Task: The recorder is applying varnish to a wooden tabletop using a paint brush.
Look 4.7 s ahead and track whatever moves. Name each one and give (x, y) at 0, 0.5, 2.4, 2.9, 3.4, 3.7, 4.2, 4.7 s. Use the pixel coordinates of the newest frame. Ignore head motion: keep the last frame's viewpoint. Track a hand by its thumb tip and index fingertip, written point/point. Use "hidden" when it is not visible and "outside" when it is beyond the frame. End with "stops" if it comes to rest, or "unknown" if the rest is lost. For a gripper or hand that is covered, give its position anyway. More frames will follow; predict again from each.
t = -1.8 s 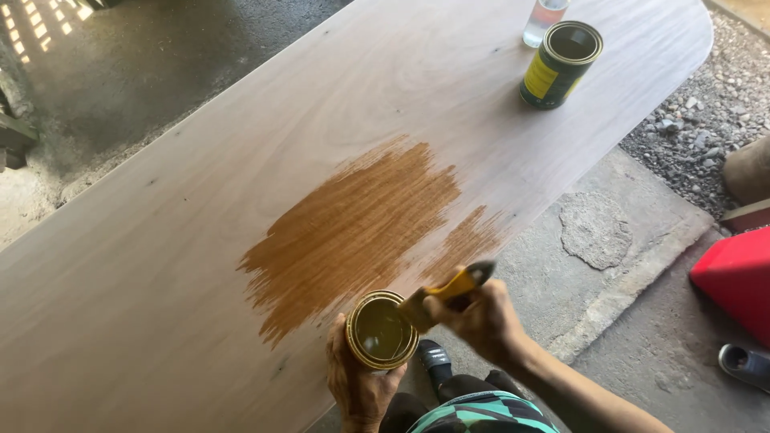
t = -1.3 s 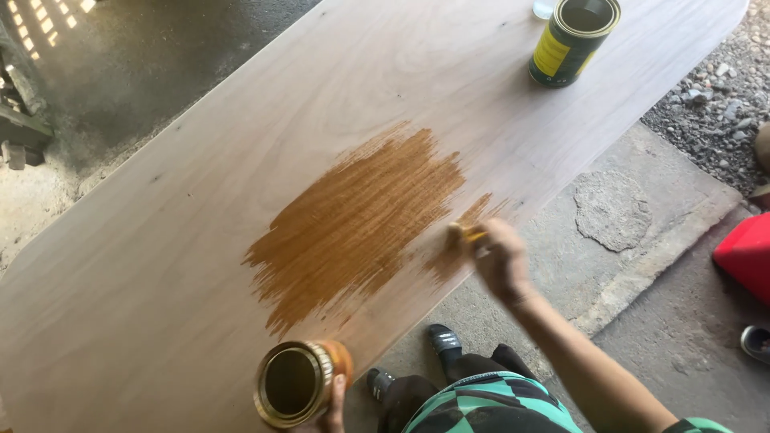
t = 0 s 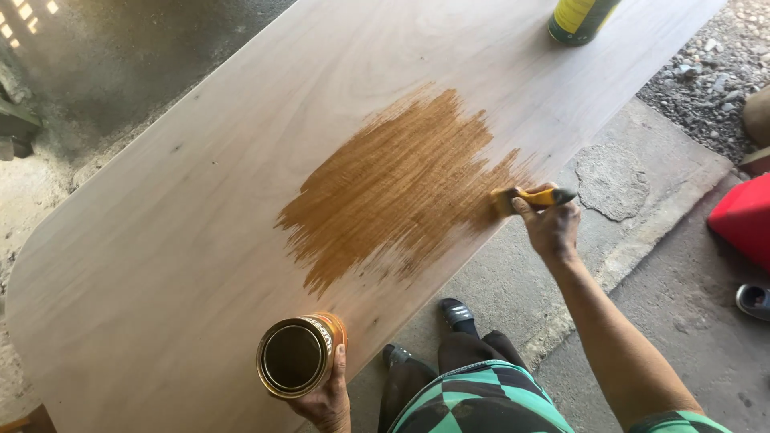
yellow-handled paint brush: (533, 200) (450, 268) (467, 235) (489, 158) (531, 106) (412, 238) (508, 165) (482, 186)
open orange varnish can: (301, 352) (299, 348) hidden hidden hidden (293, 340) (300, 324) (309, 329)
right hand: (499, 207)/(504, 207) (444, 278)/(447, 274) (480, 212)/(482, 209) (490, 146)/(495, 149) (508, 114)/(514, 114) (428, 231)/(420, 225) (504, 156)/(516, 168) (466, 195)/(471, 190)

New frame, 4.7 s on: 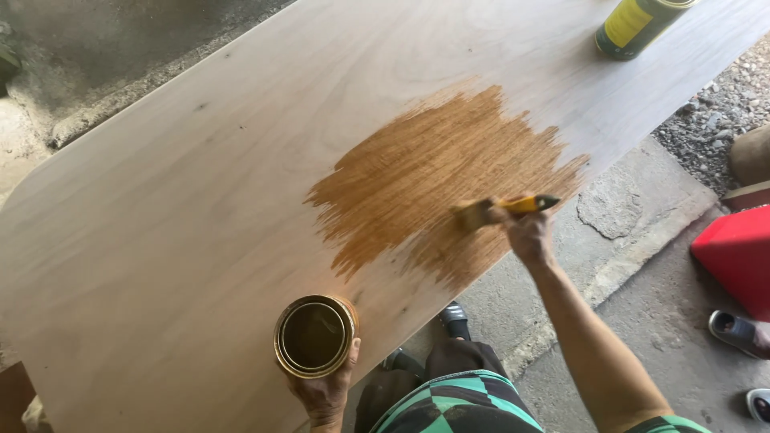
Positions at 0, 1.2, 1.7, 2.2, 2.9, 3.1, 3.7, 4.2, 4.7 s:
yellow-handled paint brush: (505, 208) (374, 302) (385, 379) (463, 312) (472, 298) (424, 346) (414, 341) (324, 398) (316, 408)
open orange varnish can: (316, 336) hidden hidden (257, 401) (270, 384) (272, 380) (298, 351) (325, 385) (316, 383)
right hand: (487, 215)/(493, 210) (381, 301)/(372, 301) (400, 376)/(397, 366) (462, 307)/(467, 312) (474, 296)/(481, 302) (422, 338)/(429, 335) (418, 347)/(421, 337) (323, 399)/(325, 384) (325, 418)/(309, 409)

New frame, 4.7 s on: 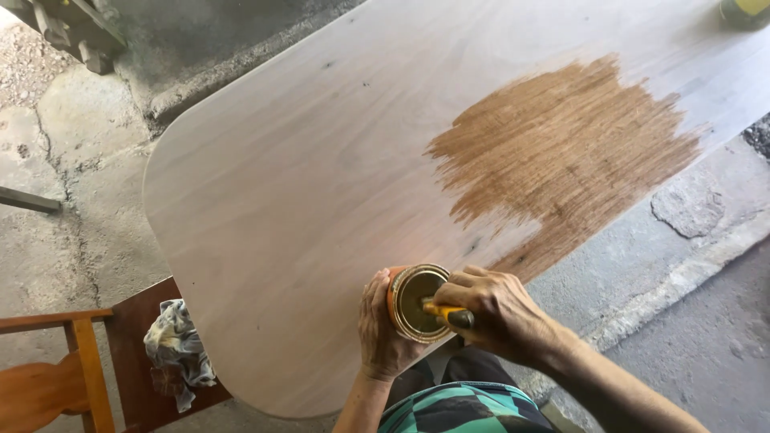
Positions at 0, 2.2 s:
yellow-handled paint brush: (443, 312) (408, 175)
open orange varnish can: (420, 302) (309, 337)
right hand: (451, 322)/(437, 311) (405, 174)/(405, 176)

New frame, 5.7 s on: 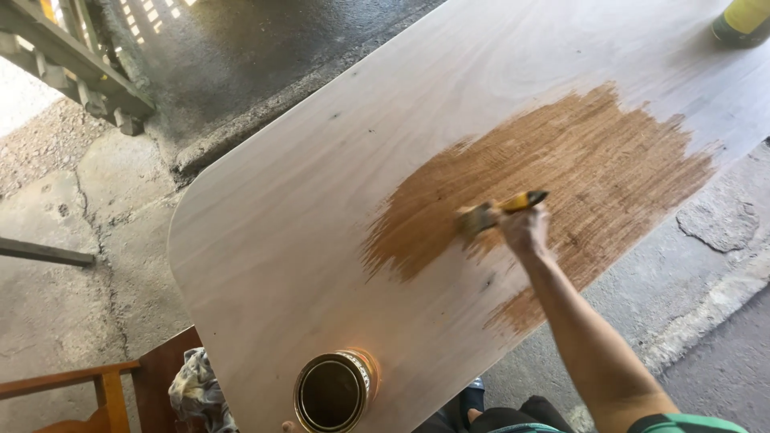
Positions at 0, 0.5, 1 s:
yellow-handled paint brush: (500, 210) (422, 247) (403, 284)
right hand: (484, 208)/(488, 216) (415, 248)/(418, 246) (418, 267)/(415, 262)

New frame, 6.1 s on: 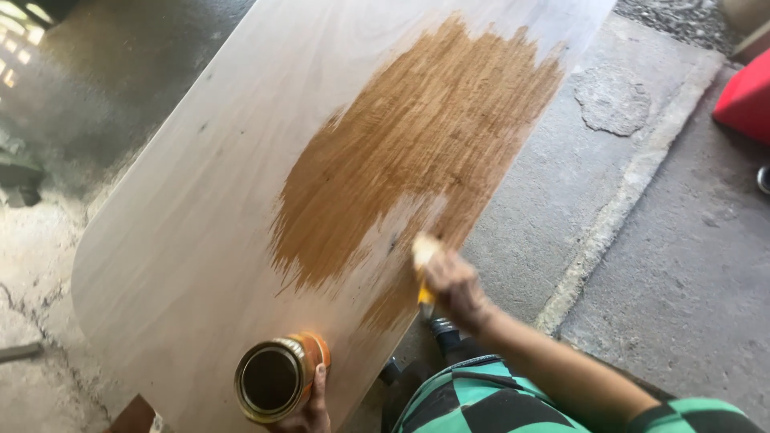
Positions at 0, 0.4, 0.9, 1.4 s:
yellow-handled paint brush: (425, 275) (412, 321) (367, 372) (385, 356)
right hand: (433, 254)/(437, 250) (383, 328)/(389, 312) (361, 370)/(356, 361) (371, 376)/(374, 366)

